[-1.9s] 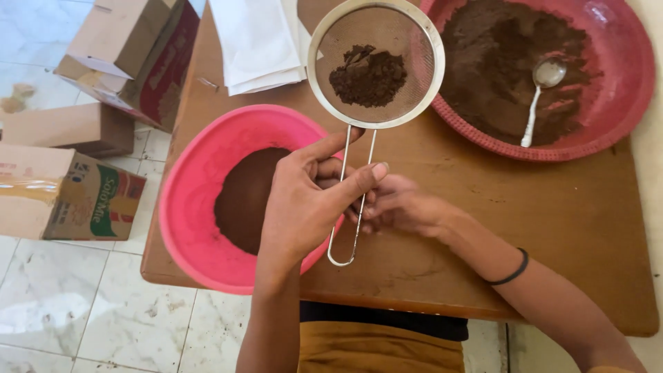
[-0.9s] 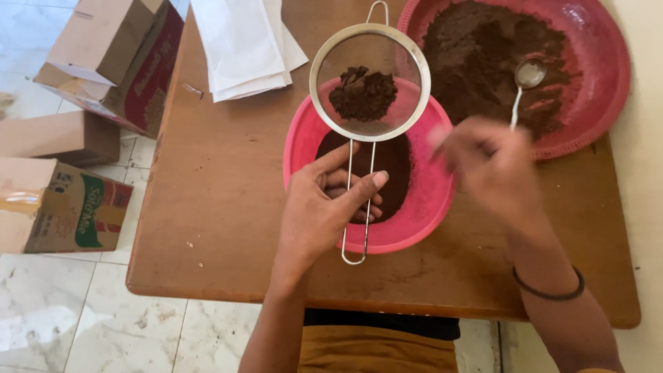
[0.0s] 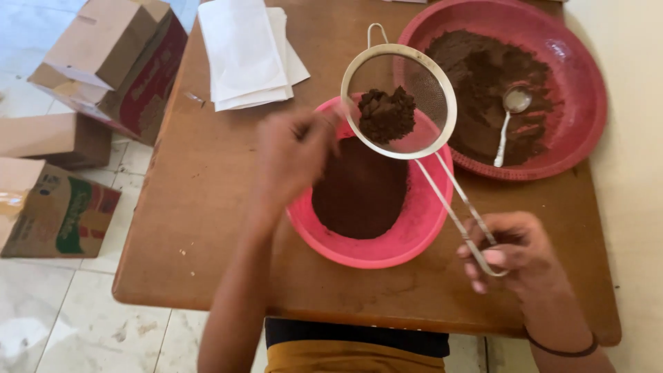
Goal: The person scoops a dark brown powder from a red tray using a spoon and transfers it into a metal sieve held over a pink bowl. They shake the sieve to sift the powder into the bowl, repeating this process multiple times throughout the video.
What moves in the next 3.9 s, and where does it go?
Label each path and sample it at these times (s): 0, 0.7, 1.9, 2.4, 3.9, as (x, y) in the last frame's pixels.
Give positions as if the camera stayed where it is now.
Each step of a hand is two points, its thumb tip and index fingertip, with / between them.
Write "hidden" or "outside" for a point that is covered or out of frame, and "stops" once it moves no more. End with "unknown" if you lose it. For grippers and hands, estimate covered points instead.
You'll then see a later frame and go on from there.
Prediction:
metal sieve: (399, 102) (373, 121) (350, 99) (351, 110) (355, 104)
left hand: (351, 107)/(338, 158) (317, 83)/(294, 124) (306, 76)/(291, 63) (316, 87)/(309, 53) (316, 95)/(307, 53)
right hand: (485, 258)/(469, 251) (525, 122)/(487, 125) (435, 61)/(423, 82) (436, 66)/(419, 89) (440, 64)/(423, 85)

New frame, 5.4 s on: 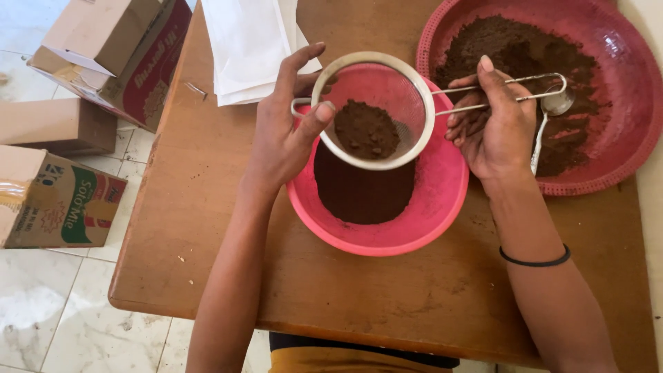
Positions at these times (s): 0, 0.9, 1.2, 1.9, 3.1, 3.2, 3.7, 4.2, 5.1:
left hand: (329, 105)/(320, 48) (337, 111)/(321, 45) (338, 113)/(321, 46) (336, 113)/(319, 46) (339, 112)/(321, 45) (338, 112)/(321, 46) (338, 113)/(320, 46) (339, 114)/(321, 46) (342, 117)/(321, 49)

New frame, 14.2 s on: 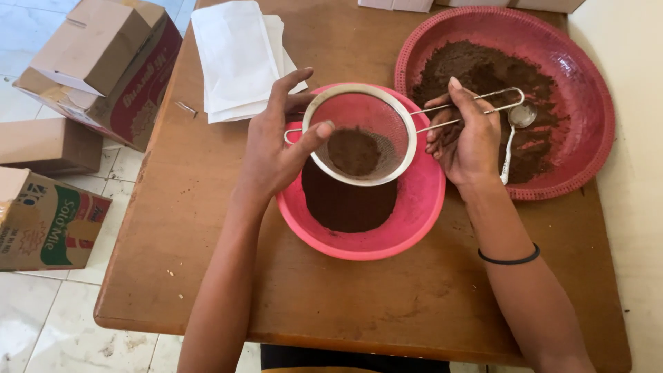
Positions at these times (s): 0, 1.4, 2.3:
metal sieve: (359, 135) (358, 121) (360, 117)

